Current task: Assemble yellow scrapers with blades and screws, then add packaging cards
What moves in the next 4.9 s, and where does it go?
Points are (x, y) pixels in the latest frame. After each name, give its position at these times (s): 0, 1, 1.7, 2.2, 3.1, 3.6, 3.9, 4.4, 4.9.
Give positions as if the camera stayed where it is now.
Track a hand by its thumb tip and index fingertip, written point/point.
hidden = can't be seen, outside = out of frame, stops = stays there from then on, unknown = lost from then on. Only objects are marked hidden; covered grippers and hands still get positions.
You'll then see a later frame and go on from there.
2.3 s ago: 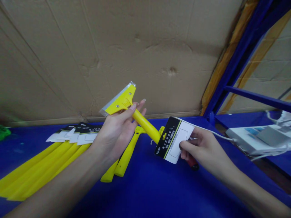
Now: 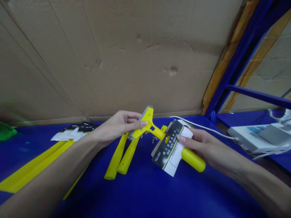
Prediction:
yellow scraper with blade: (161, 135) (159, 152) (154, 152) (143, 129) (80, 142) (76, 165) (71, 171) (87, 170) (83, 176)
black and white packaging card: (172, 147) (149, 134) (152, 122) (161, 107) (116, 120) (97, 133) (98, 135) (101, 131) (101, 131)
left hand: (150, 124)/(151, 124) (151, 120)/(148, 119) (148, 117)/(144, 113) (160, 129)/(160, 127) (108, 135)/(109, 129) (96, 145)/(86, 139) (92, 144)/(89, 142) (102, 146)/(105, 144) (103, 141)/(106, 139)
right hand: (174, 140)/(169, 139) (150, 130)/(153, 123) (154, 119)/(162, 114) (165, 106)/(174, 103) (124, 120)/(129, 115) (107, 127)/(102, 123) (110, 132)/(105, 129) (121, 132)/(116, 133) (137, 138)/(131, 139)

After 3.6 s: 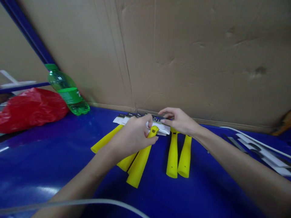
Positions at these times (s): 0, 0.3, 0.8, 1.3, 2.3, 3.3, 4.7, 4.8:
yellow scraper with blade: (145, 150) (141, 153) (151, 156) (156, 155) stops
black and white packaging card: (158, 125) (157, 127) (164, 121) stops
yellow scraper handle: (173, 152) (173, 152) (173, 152) (173, 152) (201, 131) (206, 143) (204, 142) (203, 140)
left hand: (157, 136)/(151, 128) (152, 134)/(151, 131) (159, 138)/(160, 137) (160, 134)/(160, 133) (206, 135)/(208, 123) (216, 149)/(215, 143) (215, 148)/(212, 138) (215, 146)/(211, 137)
right hand: (162, 121)/(158, 116) (163, 126)/(159, 123) (177, 130)/(173, 130) (194, 140)/(186, 140) (246, 125)/(243, 128) (242, 147)/(242, 144) (258, 143)/(245, 136) (255, 139)/(252, 139)

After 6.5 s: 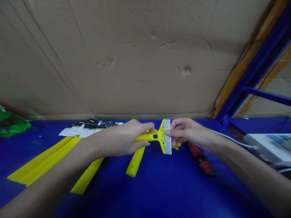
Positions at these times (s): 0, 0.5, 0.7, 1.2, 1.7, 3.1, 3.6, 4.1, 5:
metal scraper blade: (168, 137) (169, 141) (169, 140) (166, 136) (163, 133) (165, 135) (164, 135) (164, 135) (168, 130)
yellow clamp plate: (174, 139) (174, 139) (174, 139) (174, 139) (175, 137) (178, 120) (181, 122) (179, 119) (164, 131)
right hand: (159, 134)/(170, 133) (161, 142)/(166, 137) (160, 141)/(166, 136) (164, 119)/(167, 129) (174, 137)/(174, 132) (177, 120)/(179, 121) (179, 124)/(177, 117) (174, 121)/(178, 120) (159, 130)/(159, 131)

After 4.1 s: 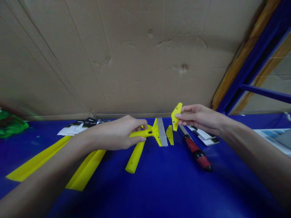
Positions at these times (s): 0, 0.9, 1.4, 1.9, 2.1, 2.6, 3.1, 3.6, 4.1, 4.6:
yellow scraper handle: (140, 134) (142, 131) (143, 131) (143, 130) (143, 129) (143, 130) (141, 129) (143, 132) (142, 134) (130, 135)
metal scraper blade: (162, 132) (166, 126) (167, 127) (168, 127) (168, 126) (168, 127) (167, 125) (170, 127) (168, 129) (152, 132)
yellow clamp plate: (176, 116) (162, 128) (163, 129) (164, 128) (163, 127) (163, 127) (162, 125) (165, 127) (163, 129) (148, 132)
left hand: (144, 137)/(148, 132) (148, 136)/(149, 131) (149, 135)/(155, 123) (151, 134)/(159, 122) (150, 133)/(159, 121) (151, 134)/(160, 126) (149, 132)/(159, 126) (151, 133)/(161, 128) (149, 135)/(161, 132) (138, 137)/(149, 135)
right hand: (172, 118)/(176, 117) (157, 127)/(158, 128) (155, 131)/(162, 127) (158, 134)/(162, 128) (158, 135)/(162, 128) (157, 133)/(165, 129) (162, 125)/(166, 125) (163, 132)/(165, 129) (157, 131)/(165, 131) (167, 137)/(164, 138)

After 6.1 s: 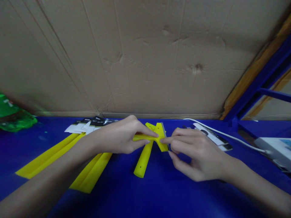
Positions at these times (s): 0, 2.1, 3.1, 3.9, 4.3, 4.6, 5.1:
yellow scraper handle: (142, 137) hidden (154, 135) (154, 135) stops
metal scraper blade: (165, 134) hidden (179, 131) (180, 132) (180, 132) (179, 135) (180, 130)
yellow clamp plate: (161, 136) hidden (174, 131) stops
right hand: (173, 150)/(177, 161) (178, 136)/(182, 142) (168, 138)/(178, 138) (172, 139)/(178, 138) (177, 130)/(179, 127) (176, 133)/(178, 130) (177, 129)/(179, 125)

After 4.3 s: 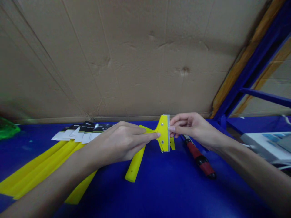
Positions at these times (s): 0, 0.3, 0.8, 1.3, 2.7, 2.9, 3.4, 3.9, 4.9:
right hand: (166, 132)/(169, 129) (164, 135)/(168, 132) (166, 131)/(168, 127) (162, 137)/(167, 134) (164, 137)/(167, 134) (164, 135)/(169, 133) (164, 130)/(162, 112) (164, 130)/(161, 112) (165, 133)/(163, 115)

